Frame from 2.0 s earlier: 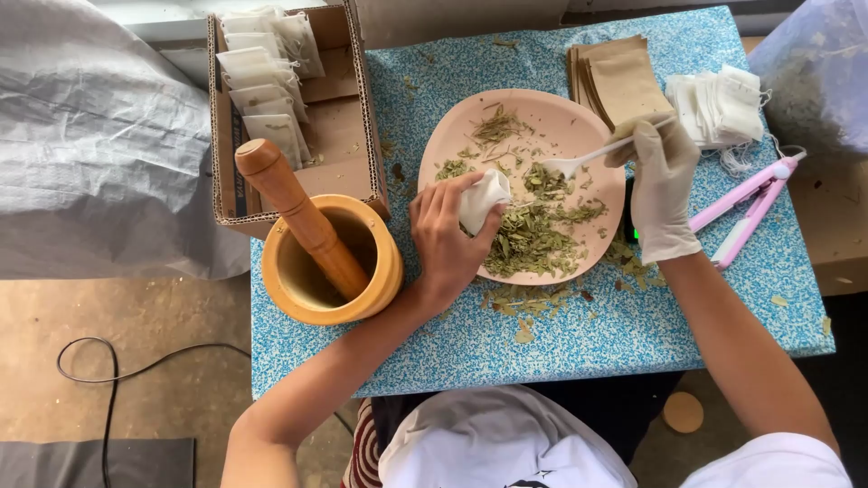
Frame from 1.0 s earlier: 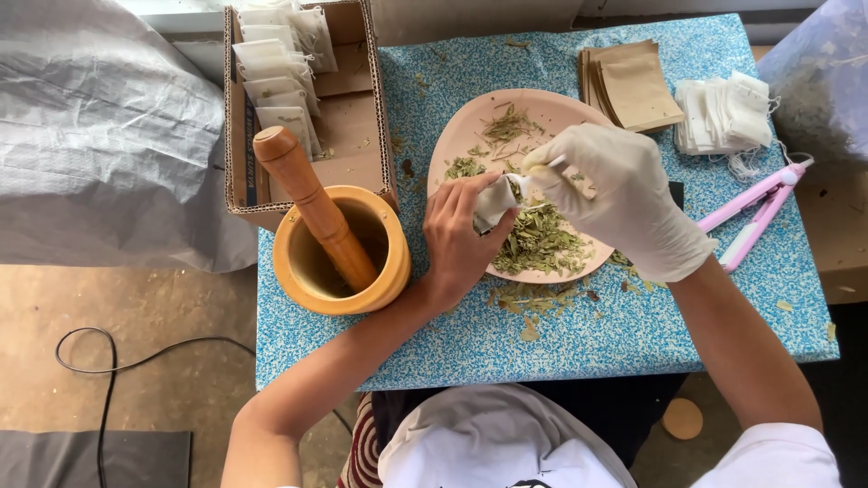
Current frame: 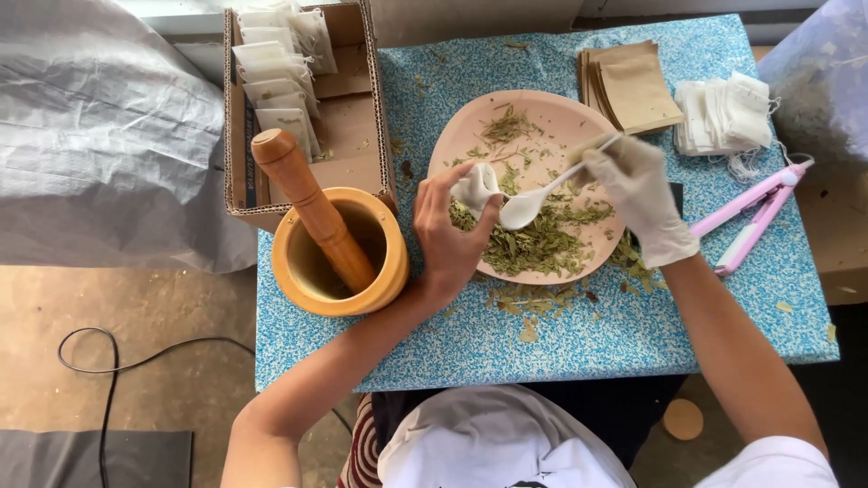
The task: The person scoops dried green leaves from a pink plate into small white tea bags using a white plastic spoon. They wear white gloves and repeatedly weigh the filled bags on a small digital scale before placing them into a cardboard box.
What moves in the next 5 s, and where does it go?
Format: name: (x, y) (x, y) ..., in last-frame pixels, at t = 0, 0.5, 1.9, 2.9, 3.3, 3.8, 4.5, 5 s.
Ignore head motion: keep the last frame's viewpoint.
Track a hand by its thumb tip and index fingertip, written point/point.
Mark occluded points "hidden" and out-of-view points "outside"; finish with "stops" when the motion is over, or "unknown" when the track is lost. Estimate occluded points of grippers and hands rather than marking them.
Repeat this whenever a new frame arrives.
white plastic spoon: (551, 187) (556, 151) (575, 172) (533, 187) (574, 147) (564, 162) (536, 187) (546, 193)
white tea bag: (476, 187) (470, 184) (465, 181) (466, 183) (480, 192) (489, 202) (493, 205) (498, 203)
left hand: (494, 198)/(469, 166) (488, 195)/(460, 165) (482, 190)/(458, 164) (485, 193)/(463, 165) (500, 200)/(479, 172) (513, 210)/(494, 177) (494, 197)/(493, 177) (511, 213)/(501, 175)
right hand: (587, 152)/(572, 155) (593, 139)/(581, 137) (601, 130)/(587, 136) (555, 154)/(545, 167) (618, 107)/(599, 123) (603, 132)/(585, 146) (558, 169)/(544, 176) (575, 182)/(564, 186)

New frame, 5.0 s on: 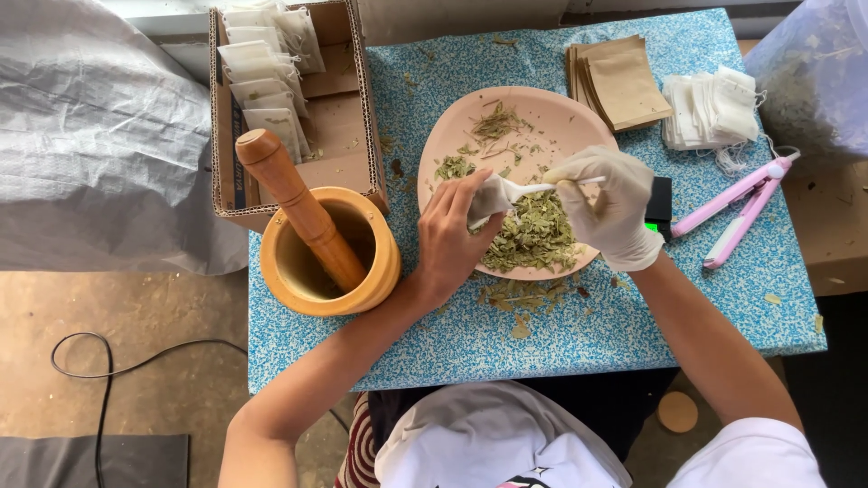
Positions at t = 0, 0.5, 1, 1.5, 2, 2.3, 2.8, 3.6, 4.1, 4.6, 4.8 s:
white plastic spoon: (534, 188) (578, 166) (524, 187) (570, 166) (557, 174) (548, 173) (553, 167) (548, 168) (566, 165) (535, 181) (554, 173)
left hand: (502, 209)/(490, 171) (502, 209)/(489, 173) (502, 208)/(491, 174) (501, 208)/(489, 174) (502, 208)/(491, 176) (507, 212)/(493, 175) (476, 193)/(485, 174) (516, 212)/(485, 165) (504, 209)/(488, 171) stops
right hand: (563, 177)/(552, 182) (630, 140)/(609, 147) (541, 172)/(532, 178) (615, 149)/(595, 154) (597, 157)/(577, 164) (586, 151)/(567, 164) (598, 142)/(575, 153) (595, 146)/(574, 154) (616, 139)/(589, 151) (563, 159)/(550, 171) (594, 146)/(575, 157)

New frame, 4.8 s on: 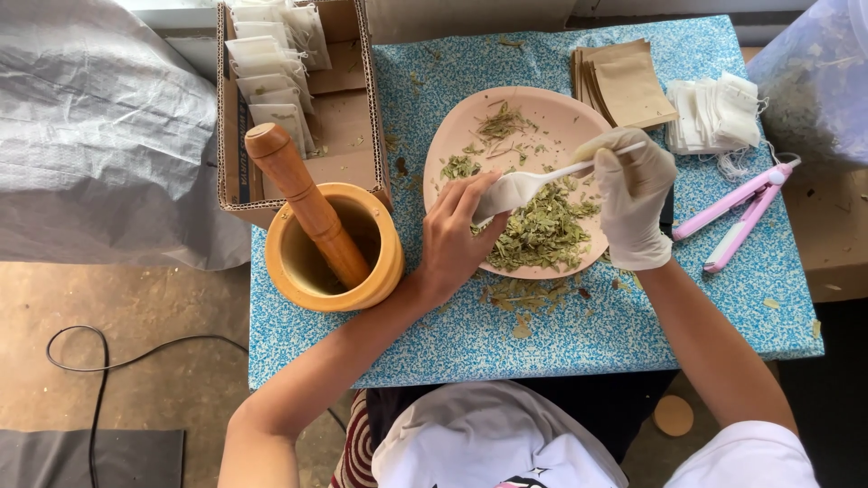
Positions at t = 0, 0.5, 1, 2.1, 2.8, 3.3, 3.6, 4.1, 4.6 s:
white plastic spoon: (559, 174) (582, 145) (531, 200) hidden hidden hidden hidden hidden (524, 200)
white tea bag: (498, 197) (487, 192) (480, 194) (508, 174) (505, 185) (514, 186) (514, 192) (502, 189) (488, 180)
left hand: (506, 208)/(498, 176) (503, 203)/(481, 169) (513, 209)/(469, 173) (485, 195)/(495, 173) (512, 206)/(506, 194) (504, 204)/(505, 210) (502, 198)/(502, 208) (519, 208)/(493, 165) (500, 197)/(473, 155)
right hand: (600, 147)/(580, 158) (639, 116)/(611, 129) (535, 169)/(531, 160) (517, 188)/(525, 176) (513, 189)/(516, 176) (527, 176)/(533, 170) (521, 178)/(530, 164) (510, 187)/(522, 179) (520, 214)/(526, 191)

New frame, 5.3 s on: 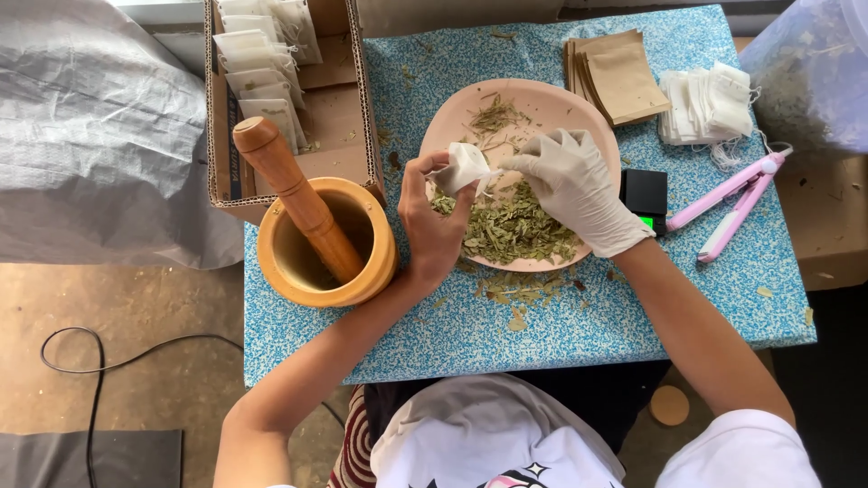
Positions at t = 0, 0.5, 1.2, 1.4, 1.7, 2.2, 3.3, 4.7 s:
white plastic spoon: (502, 172) (500, 199) (526, 164) (520, 178) (524, 173) (559, 133) (500, 177) (537, 139)
white tea bag: (464, 168) (459, 169) (460, 169) (461, 168) (465, 169) (476, 174) (495, 197) (489, 191)
left hand: (475, 181)/(446, 154) (472, 181)/(441, 158) (474, 180)/(441, 157) (477, 182)/(445, 158) (479, 186)/(449, 158) (487, 192)/(464, 162) (477, 190)/(478, 175) (470, 184)/(471, 173)
right hand: (520, 165)/(509, 160) (519, 188)/(497, 185) (548, 156)/(533, 148) (541, 172)/(522, 169) (551, 164)/(533, 163) (594, 124)/(569, 124) (562, 131)/(548, 160) (554, 115)/(580, 122)

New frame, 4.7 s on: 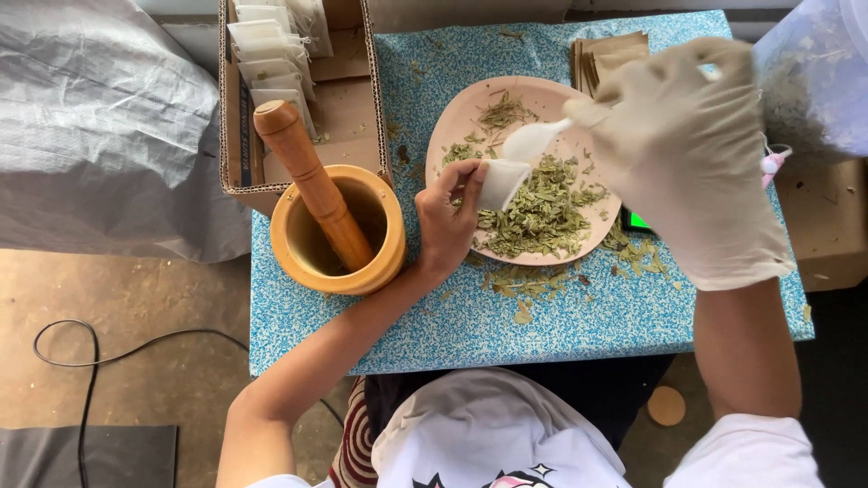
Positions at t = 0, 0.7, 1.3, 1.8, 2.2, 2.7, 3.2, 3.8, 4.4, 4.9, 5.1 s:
white plastic spoon: (556, 127) (520, 156) (520, 156) (520, 156) (520, 156) (520, 156) (520, 156) (520, 156) (536, 157) (582, 121) (575, 139)
white tea bag: (500, 183) (566, 174) (677, 171) (669, 176) (669, 176) (669, 176) (669, 176) (683, 153) (513, 157) (484, 153) (483, 152)
left hand: (483, 174)/(484, 164) (546, 151)/(550, 145) (684, 166)/(676, 159) (663, 152)/(674, 136) (652, 148)/(670, 140) (648, 150)/(668, 143) (649, 149)/(666, 144) (669, 133)/(680, 142) (509, 163)/(506, 161) (481, 156)/(479, 156) (484, 154)/(478, 150)
right hand: (573, 104)/(599, 111) (575, 180)/(583, 136) (698, 181)/(722, 153) (715, 178)/(730, 159) (718, 181)/(717, 175) (714, 184)/(710, 179) (710, 181)/(714, 175) (713, 158)/(711, 161) (542, 176)/(551, 159) (606, 135)/(609, 114) (596, 147)/(603, 128)

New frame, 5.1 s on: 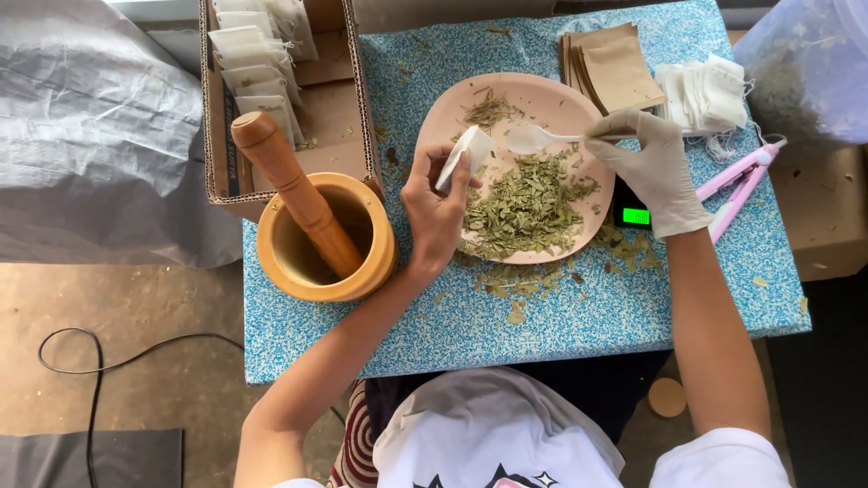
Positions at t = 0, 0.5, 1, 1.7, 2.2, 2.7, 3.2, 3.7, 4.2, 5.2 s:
white plastic spoon: (559, 138) (562, 140) (568, 139) (540, 168) (533, 142) (530, 168) (527, 168) (550, 157) (573, 135) (539, 175)
white tea bag: (467, 155) (471, 150) (473, 154) (473, 153) (472, 153) (472, 153) (473, 152) (474, 152) (490, 164) (499, 171)
left hand: (467, 157)/(462, 152) (464, 157)/(464, 141) (465, 155)/(467, 148) (462, 154)/(467, 146) (462, 154)/(466, 149) (462, 155)/(467, 149) (462, 153)/(466, 147) (462, 151)/(467, 146) (477, 157)/(482, 155) (494, 178)/(492, 148)
right hand: (583, 144)/(589, 125) (589, 136)/(604, 120) (603, 118)/(603, 111) (568, 141)/(556, 139) (566, 135)/(560, 131) (561, 144)/(553, 142) (556, 149)/(546, 146) (585, 131)/(578, 130) (624, 115)/(613, 116) (573, 184)/(565, 180)

